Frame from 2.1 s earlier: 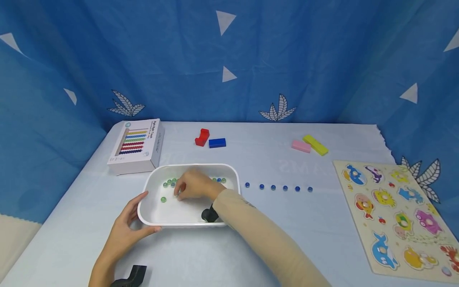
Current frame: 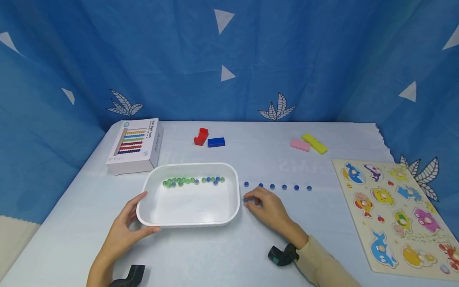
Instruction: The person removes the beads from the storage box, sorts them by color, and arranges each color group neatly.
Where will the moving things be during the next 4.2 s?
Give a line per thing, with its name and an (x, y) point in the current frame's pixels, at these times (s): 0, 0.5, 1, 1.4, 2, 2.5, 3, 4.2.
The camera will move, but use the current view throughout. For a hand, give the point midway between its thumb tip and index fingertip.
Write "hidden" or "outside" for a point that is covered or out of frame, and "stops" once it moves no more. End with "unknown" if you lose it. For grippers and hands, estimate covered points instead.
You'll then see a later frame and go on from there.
blue glass bead: (196, 182) (196, 182) (196, 182) (196, 182) (196, 182) (192, 189) (182, 195) (260, 196)
right hand: (244, 203) (243, 201) (243, 202) (243, 199) (201, 173) (188, 182) (179, 202) (260, 200)

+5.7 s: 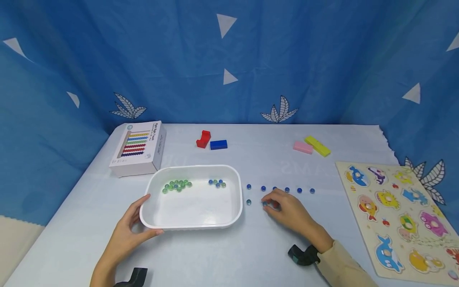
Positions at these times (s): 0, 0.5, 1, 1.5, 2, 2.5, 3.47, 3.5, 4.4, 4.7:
blue glass bead: (211, 182) (211, 182) (206, 181) (201, 179) (195, 178) (270, 188) (276, 204) stops
right hand: (263, 207) (263, 196) (208, 178) (200, 187) (193, 182) (268, 192) (276, 209) stops

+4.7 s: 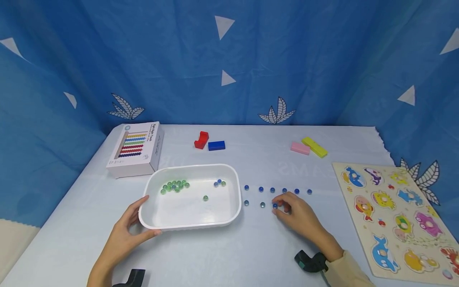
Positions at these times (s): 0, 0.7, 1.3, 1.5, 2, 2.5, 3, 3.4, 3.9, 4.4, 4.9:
blue glass bead: (216, 184) (216, 184) hidden hidden hidden (199, 184) (268, 185) (291, 206) stops
right hand: (274, 209) (254, 182) (195, 180) (205, 179) (205, 193) (198, 184) (266, 188) (290, 209) (286, 208) stops

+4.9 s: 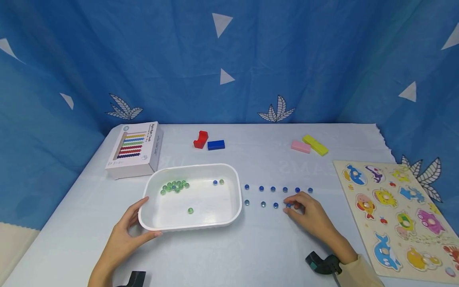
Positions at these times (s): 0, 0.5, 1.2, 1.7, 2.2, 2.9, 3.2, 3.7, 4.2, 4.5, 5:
blue glass bead: (215, 183) (215, 183) (215, 183) (215, 183) (215, 183) (215, 183) (215, 183) (209, 183) (204, 183) (199, 181) (190, 178)
right hand: (286, 209) (288, 205) (287, 208) (287, 208) (288, 206) (271, 187) (224, 177) (214, 180) (202, 185) (196, 185) (183, 189)

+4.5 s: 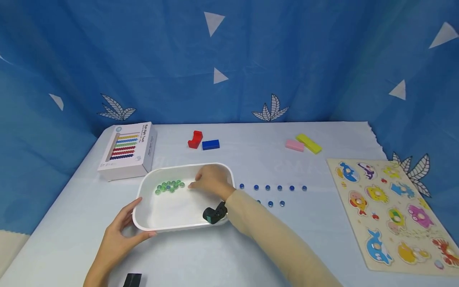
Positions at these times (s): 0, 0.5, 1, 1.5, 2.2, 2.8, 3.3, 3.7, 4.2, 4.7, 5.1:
blue glass bead: (193, 181) (184, 178) (173, 175) (265, 180) (297, 204) stops
right hand: (191, 185) (178, 190) (169, 179) (262, 184) (297, 208) (295, 207) (294, 206) (294, 207) (294, 207) (297, 203) (286, 191)

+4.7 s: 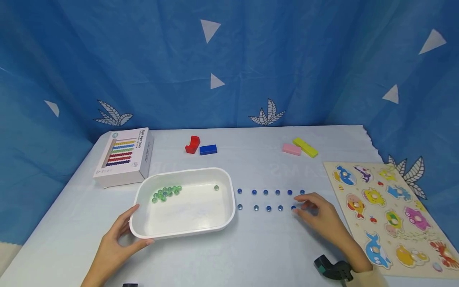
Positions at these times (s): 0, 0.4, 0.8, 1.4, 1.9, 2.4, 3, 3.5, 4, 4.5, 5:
blue glass bead: (165, 194) (165, 194) (165, 194) hidden hidden hidden (152, 189) (217, 172) (308, 193) (309, 207) (307, 207)
right hand: (295, 206) (283, 195) (199, 179) (163, 190) (157, 197) (157, 201) (149, 191) (217, 174) (306, 195) (311, 210) (308, 209)

